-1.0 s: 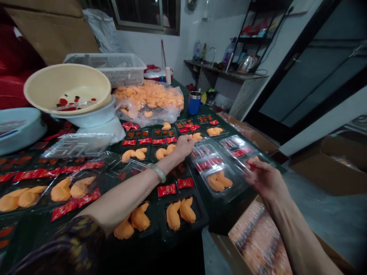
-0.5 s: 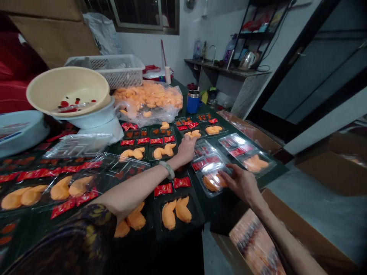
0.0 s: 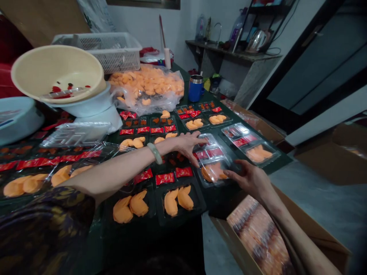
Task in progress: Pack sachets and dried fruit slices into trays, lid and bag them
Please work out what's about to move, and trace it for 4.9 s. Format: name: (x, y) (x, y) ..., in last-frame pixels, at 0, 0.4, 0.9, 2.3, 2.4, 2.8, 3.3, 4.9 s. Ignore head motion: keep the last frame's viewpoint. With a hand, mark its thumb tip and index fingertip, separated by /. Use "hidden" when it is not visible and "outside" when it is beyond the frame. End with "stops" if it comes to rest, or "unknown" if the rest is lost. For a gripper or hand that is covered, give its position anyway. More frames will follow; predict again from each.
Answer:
clear plastic lid: (211, 159) (215, 161) (220, 161) (247, 151) (240, 159) (228, 164) (228, 161) (226, 150)
filled snack tray: (211, 162) (215, 163) (221, 163) (247, 153) (240, 161) (229, 166) (228, 163) (226, 152)
left hand: (197, 167)/(208, 144) (197, 166)/(203, 149) (205, 150)/(201, 142) (230, 134)/(228, 133) (226, 140)/(223, 138) (199, 120)/(200, 120) (193, 109)/(193, 111) (177, 110)/(183, 110)
right hand: (225, 170)/(233, 164) (226, 177)/(237, 164) (234, 175)/(247, 166) (243, 139)/(252, 145) (238, 144)/(247, 148) (229, 150)/(234, 146) (229, 150)/(233, 145) unknown

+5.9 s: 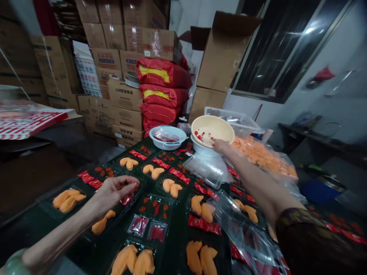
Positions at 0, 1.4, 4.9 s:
left hand: (140, 185)/(138, 184) outside outside/(364, 239)
right hand: (212, 139)/(214, 138) outside outside

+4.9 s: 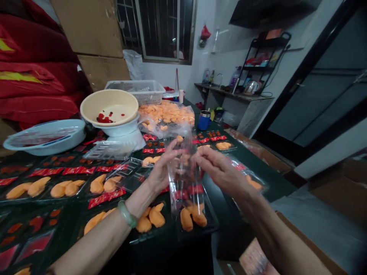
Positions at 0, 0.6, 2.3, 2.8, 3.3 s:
clear plastic lid: (186, 174) (226, 135) (224, 142) (227, 139) (227, 139)
clear plastic lid: (182, 174) (156, 169) (188, 137) (194, 137) (193, 140)
left hand: (178, 153)/(180, 141) (158, 138)/(167, 136) (190, 120)/(191, 125) (199, 120)/(199, 125) (188, 116)/(189, 119)
right hand: (194, 158)/(197, 167) (235, 129)/(233, 132) (214, 137)/(214, 134) (208, 134)/(206, 136) (199, 139)/(197, 139)

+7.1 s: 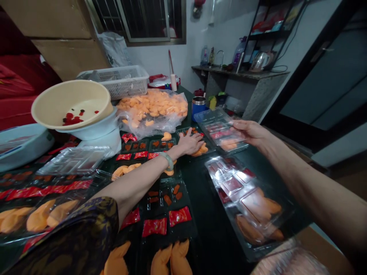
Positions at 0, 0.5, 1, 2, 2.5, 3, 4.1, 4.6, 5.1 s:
clear plastic lid: (245, 191) (245, 191) (245, 191) (245, 191) (245, 191) (245, 191) hidden (235, 193) (235, 193)
filled snack tray: (245, 194) (245, 194) (245, 194) (245, 194) (245, 194) (245, 194) hidden (237, 196) (237, 196)
filled snack tray: (222, 134) (219, 135) (194, 142) (199, 134) (230, 136) (201, 137) (198, 139) stops
filled snack tray: (196, 144) (196, 144) (196, 144) (199, 140) (231, 141) (201, 144) stops
clear plastic lid: (221, 130) (218, 132) (194, 140) (199, 132) (230, 134) (201, 135) (197, 137) stops
clear plastic lid: hidden hidden hidden hidden hidden hidden (136, 186) (140, 179) (103, 178)
clear plastic lid: hidden hidden hidden hidden hidden hidden hidden (66, 219) outside
left hand: (202, 142)/(203, 138) (199, 139)/(201, 136) (176, 140)/(181, 139) (192, 133)/(192, 129) (222, 135)/(216, 131) (199, 132)/(195, 127) unknown
right hand: (232, 126)/(231, 123) (225, 129)/(224, 127) (202, 136)/(204, 136) (204, 131)/(205, 124) (228, 131)/(230, 127) (202, 130)/(209, 127) unknown

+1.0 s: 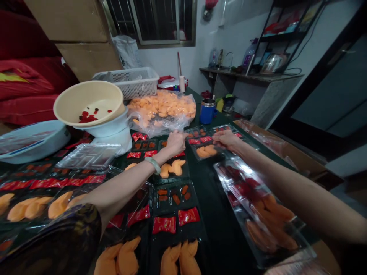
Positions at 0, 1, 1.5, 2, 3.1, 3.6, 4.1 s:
clear plastic lid: (255, 195) (255, 195) (255, 195) (255, 195) hidden (246, 197) (246, 197)
filled snack tray: (255, 198) (255, 198) (255, 198) (255, 198) hidden (247, 200) (247, 200)
filled snack tray: (203, 144) (208, 136) (239, 139) (210, 139) (206, 141) stops
filled snack tray: (204, 150) (208, 142) (241, 145) (211, 146) stops
clear plastic lid: (203, 141) (208, 134) (239, 137) (210, 137) (206, 139) stops
clear plastic lid: hidden hidden hidden hidden (144, 183) (147, 177) (114, 174)
clear plastic lid: hidden hidden hidden hidden hidden (85, 209) outside
left hand: (185, 141)/(189, 140) (201, 135)/(201, 131) (231, 138)/(225, 133) (208, 134)/(204, 129) unknown
right hand: (211, 138)/(213, 138) (213, 133)/(214, 126) (237, 134)/(239, 130) (211, 132)/(218, 129) unknown

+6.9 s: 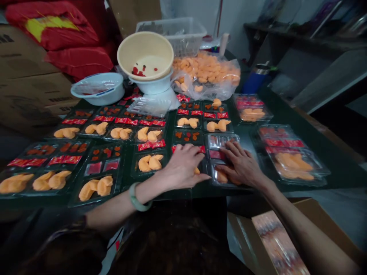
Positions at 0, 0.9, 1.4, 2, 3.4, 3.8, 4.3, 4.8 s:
filled snack tray: (226, 162) (238, 166) (239, 170) (239, 170) (239, 170) (239, 170) (239, 170) (241, 152)
filled snack tray: (217, 119) (217, 119) (217, 119) (217, 119) (260, 115) (298, 144) (242, 164) (241, 145)
clear plastic lid: (225, 157) (238, 163) (240, 167) (240, 167) (240, 167) (240, 167) hidden hidden
clear plastic lid: (188, 164) (170, 196) (207, 119) (214, 116) (260, 113) (298, 141) (243, 161) (241, 142)
left hand: (210, 182)/(203, 161) (156, 187)/(150, 190) (190, 104)/(187, 104) (198, 106)/(197, 106) (251, 108)/(240, 99) (286, 134)/(272, 123) (240, 171)/(239, 146) (238, 170)/(239, 154)
right hand: (218, 166)/(220, 149) (223, 173)/(231, 154) (233, 124)/(232, 119) (224, 122)/(220, 124) (272, 109)/(272, 107) (316, 140)/(319, 135) (252, 160)/(255, 158) (245, 140)/(248, 139)

